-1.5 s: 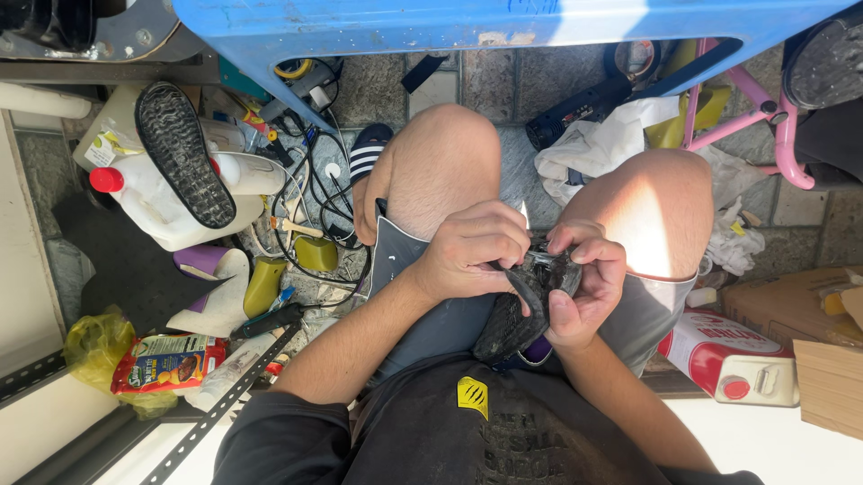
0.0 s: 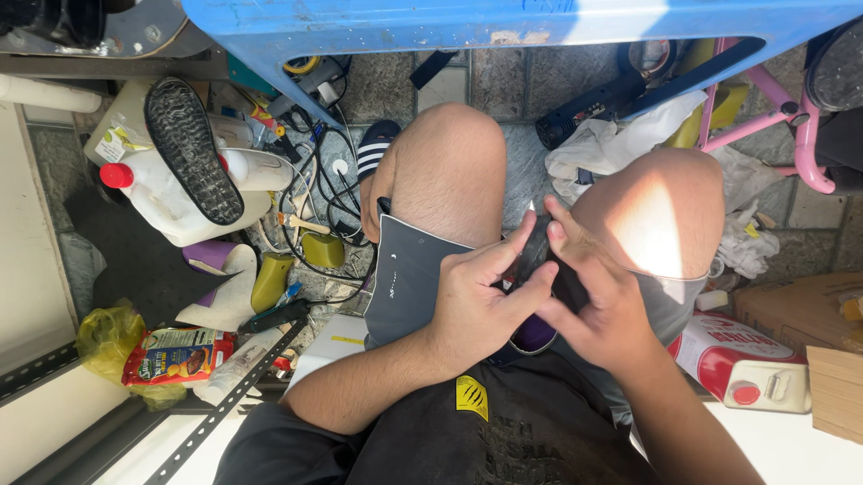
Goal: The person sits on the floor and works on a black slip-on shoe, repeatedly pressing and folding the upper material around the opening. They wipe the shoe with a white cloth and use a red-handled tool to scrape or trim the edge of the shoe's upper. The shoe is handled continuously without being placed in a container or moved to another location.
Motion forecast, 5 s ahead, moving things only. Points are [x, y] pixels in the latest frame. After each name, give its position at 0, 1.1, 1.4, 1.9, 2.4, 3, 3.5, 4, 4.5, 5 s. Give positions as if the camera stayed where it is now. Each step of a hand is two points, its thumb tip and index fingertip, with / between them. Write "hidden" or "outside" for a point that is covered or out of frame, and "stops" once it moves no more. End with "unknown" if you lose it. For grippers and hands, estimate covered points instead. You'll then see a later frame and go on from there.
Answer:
black slide sandal with navy strap: [542, 276] [640, 215] [620, 220] [610, 203] [605, 214] [576, 218] [517, 227] [519, 221] [545, 219] [596, 220]
left hand: [549, 270]/[536, 210] [637, 222]/[674, 160] [628, 205]/[653, 149] [566, 183]/[602, 151] [597, 205]/[628, 169] [585, 229]/[585, 185] [519, 222]/[520, 202] [509, 223]/[524, 188] [524, 224]/[525, 165] [585, 217]/[586, 152]
right hand: [536, 296]/[554, 231] [655, 197]/[676, 184] [653, 191]/[671, 190] [622, 204]/[669, 172] [606, 205]/[628, 178] [576, 213]/[590, 181] [520, 229]/[526, 202] [532, 216]/[538, 185] [570, 206]/[564, 187] [654, 201]/[664, 167]

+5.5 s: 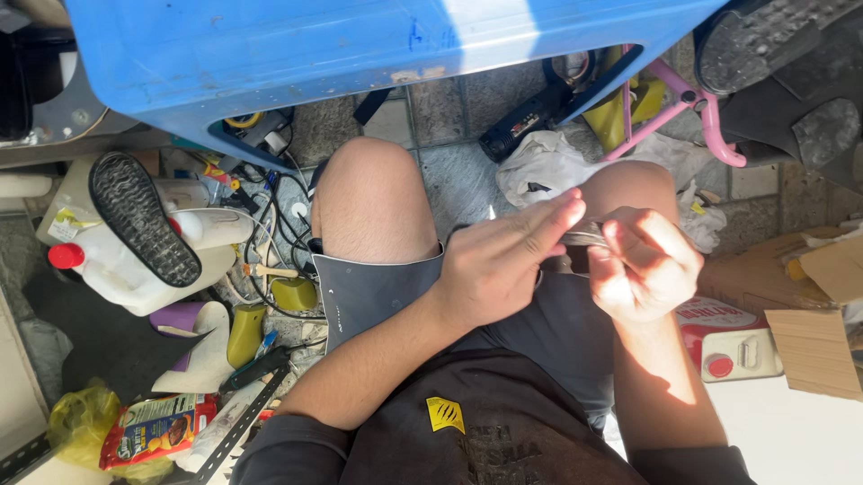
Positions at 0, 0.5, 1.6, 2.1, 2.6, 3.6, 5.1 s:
black slide sandal with navy strap: [577, 242] [576, 224] [535, 240] [518, 265] [506, 238] [501, 237] [453, 272]
left hand: [556, 239]/[575, 197] [567, 233]/[569, 203] [562, 228]/[564, 191] [547, 202]/[565, 181] [498, 172]/[495, 127] [517, 252]/[489, 126] [462, 229]/[466, 192]
right hand: [597, 235]/[615, 224] [604, 227]/[617, 213] [578, 231]/[587, 229] [564, 226]/[572, 212] [541, 241]/[504, 195] [545, 253]/[500, 213] [474, 245]/[479, 208]

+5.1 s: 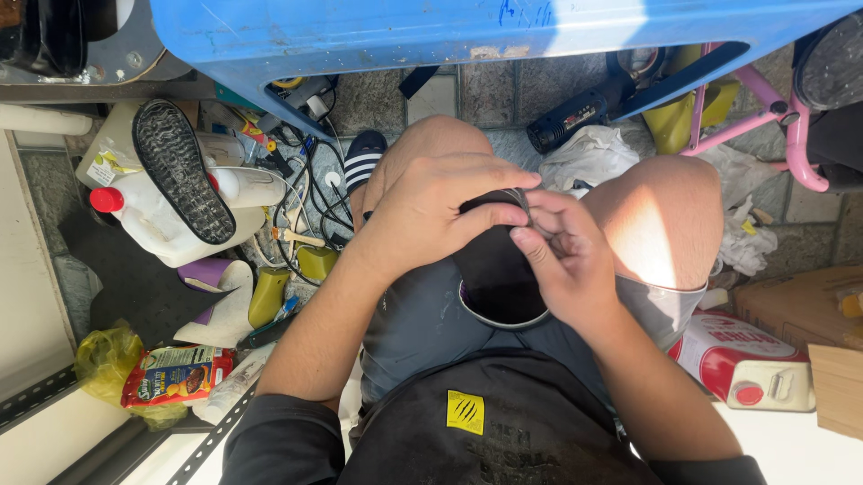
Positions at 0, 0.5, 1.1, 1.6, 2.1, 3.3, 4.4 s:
black slide sandal with navy strap: [502, 263] [503, 270] [507, 266] [583, 239] [635, 215] [563, 232] [510, 223]
left hand: [522, 219]/[531, 179] [519, 223]/[513, 201] [537, 229]/[528, 187] [565, 234]/[565, 158] [540, 287]/[554, 194] [560, 278]/[554, 187] [572, 261]/[543, 213]
right hand: [524, 236]/[535, 197] [521, 238]/[532, 204] [541, 236]/[565, 201] [630, 190]/[630, 171] [783, 204]/[810, 178] [610, 232]/[555, 222] [577, 255]/[540, 225]

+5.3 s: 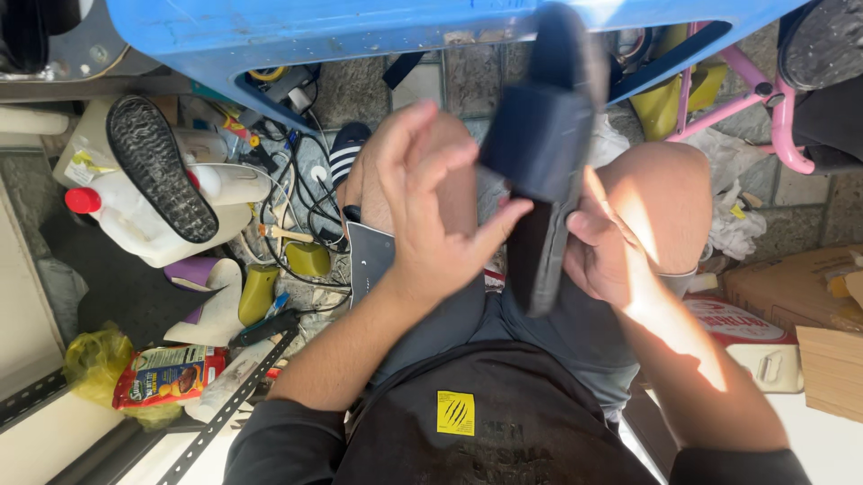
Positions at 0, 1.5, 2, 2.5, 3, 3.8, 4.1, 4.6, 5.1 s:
black slide sandal with navy strap: [546, 162] [550, 190] [544, 187] [573, 217] [582, 211] [589, 243] [580, 233] [467, 201] [451, 248]
left hand: [533, 223]/[471, 146] [467, 232]/[422, 146] [449, 204]/[444, 166] [472, 240]/[469, 194] [479, 235]/[472, 194] [497, 268]/[496, 244] [493, 266]/[493, 241] [320, 218]/[369, 143] [328, 166]/[364, 198]
right hand: [572, 220]/[541, 153] [644, 232]/[666, 224] [669, 229]/[730, 139] [681, 215]/[704, 191] [652, 207]/[657, 185] [677, 197]/[667, 142] [695, 177]/[671, 135] [500, 249]/[475, 220] [469, 236]/[459, 239]

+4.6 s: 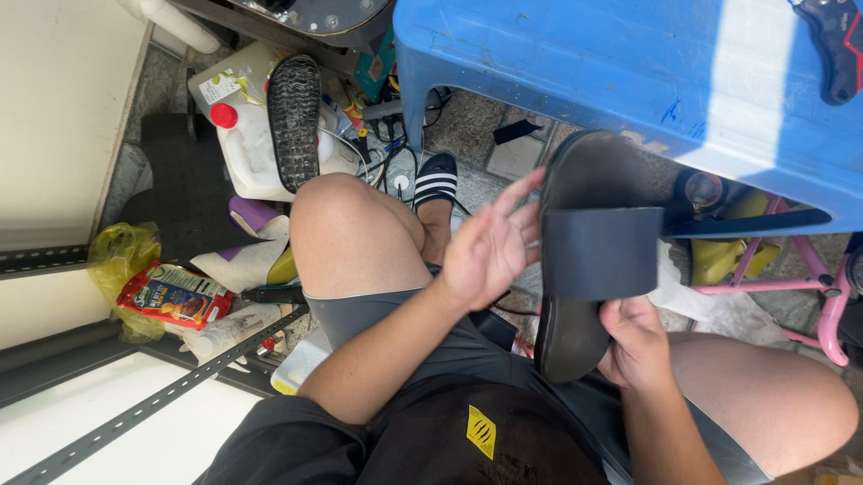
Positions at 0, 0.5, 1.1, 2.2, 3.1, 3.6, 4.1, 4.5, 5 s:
black slide sandal with navy strap: [593, 256] [553, 289] [562, 267] [535, 196] [633, 191] [575, 52] [549, 55] [518, 164] [348, 256]
red-handled pincers: hidden hidden hidden outside outside outside outside [666, 244] [508, 255]
left hand: [490, 214]/[544, 171] [529, 176]/[529, 215] [585, 244]/[597, 205] [459, 161]/[501, 148] [584, 220]/[582, 130] [548, 64]/[565, 21] [563, 76]/[579, 30] [527, 173]/[532, 141] [389, 252]/[377, 233]
right hand: [610, 310]/[590, 275] [551, 285]/[537, 282] [567, 279]/[564, 267] [716, 386]/[711, 410] [716, 226]/[728, 196] outside outside [649, 300]/[645, 261] [518, 299]/[517, 267]

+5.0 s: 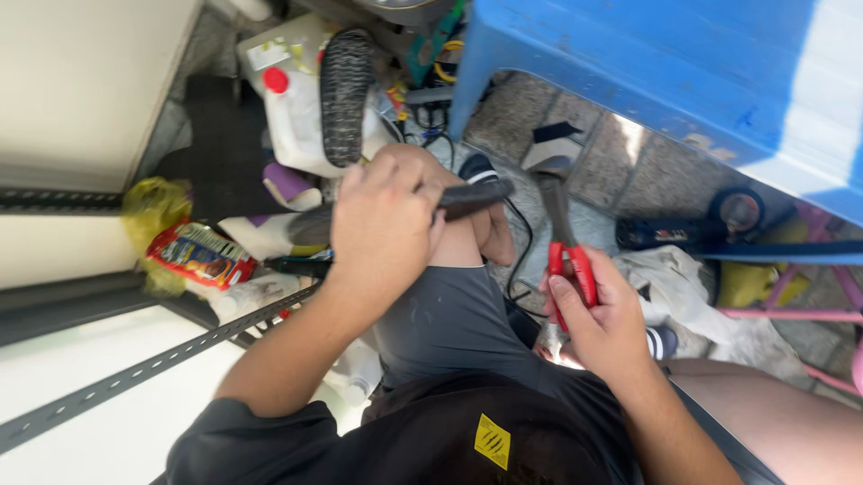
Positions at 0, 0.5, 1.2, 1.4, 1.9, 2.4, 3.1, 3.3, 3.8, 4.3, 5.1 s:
black slide sandal with navy strap: [402, 212] [358, 211] [377, 207] [381, 211] [391, 210] [395, 207] [357, 236] [357, 241] [376, 229] [371, 220] [371, 229]
red-handled pincers: [562, 240] [522, 215] [574, 238] [489, 239] [545, 253] [617, 232] [557, 233] [622, 232] [526, 245] [618, 252] [508, 254]
left hand: [444, 216]/[436, 193] [391, 218]/[382, 187] [415, 215]/[408, 179] [417, 219]/[412, 183] [420, 227]/[413, 192] [428, 216]/[423, 182] [429, 233]/[422, 199] [430, 230]/[417, 211] [399, 212]/[399, 199] [434, 210]/[433, 183] [432, 211]/[434, 177]
right hand: [562, 287]/[565, 255] [506, 264]/[521, 236] [519, 265]/[531, 248] [500, 278]/[512, 260] [510, 272]/[526, 259] [564, 258]/[567, 245] [547, 278]/[549, 253] [577, 279]/[586, 249] [519, 285]/[525, 266] [537, 288]/[557, 250] [517, 294]/[519, 275]

